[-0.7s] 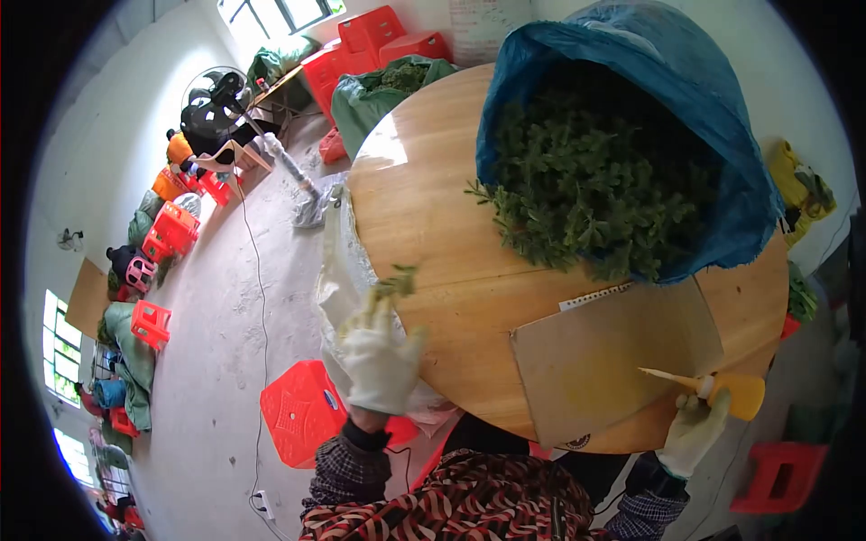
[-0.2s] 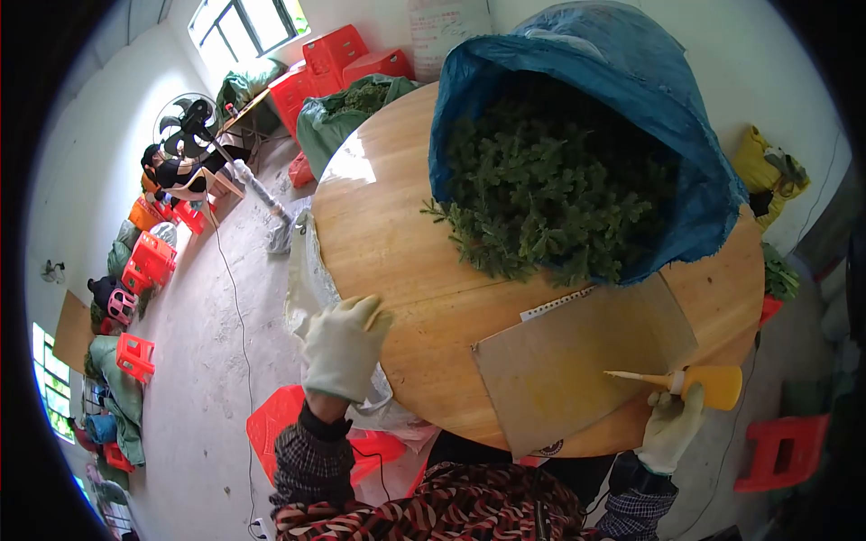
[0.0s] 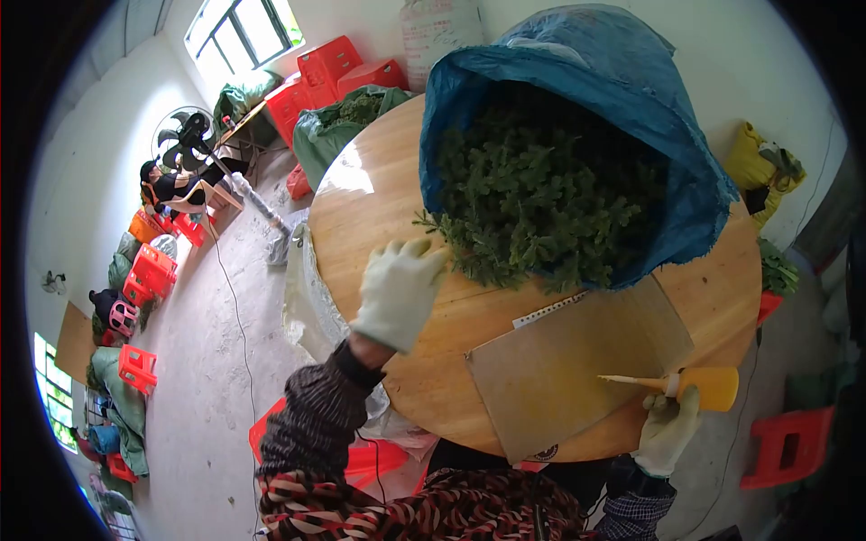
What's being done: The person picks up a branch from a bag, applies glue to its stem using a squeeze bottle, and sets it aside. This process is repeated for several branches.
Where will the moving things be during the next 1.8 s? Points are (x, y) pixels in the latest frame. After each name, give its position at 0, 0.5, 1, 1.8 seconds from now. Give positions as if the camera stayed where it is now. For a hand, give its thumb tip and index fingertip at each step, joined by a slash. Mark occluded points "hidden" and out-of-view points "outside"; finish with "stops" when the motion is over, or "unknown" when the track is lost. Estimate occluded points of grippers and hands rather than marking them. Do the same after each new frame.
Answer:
yellow squeeze glue bottle: (700, 388) (701, 387) (701, 387) (660, 383)
left hand: (440, 270)/(443, 254) (475, 245)/(478, 234) (539, 408)/(536, 374) (535, 421)/(541, 382)
right hand: (697, 384)/(685, 377) (698, 384)/(687, 375) (699, 385)/(686, 376) (641, 384)/(640, 373)

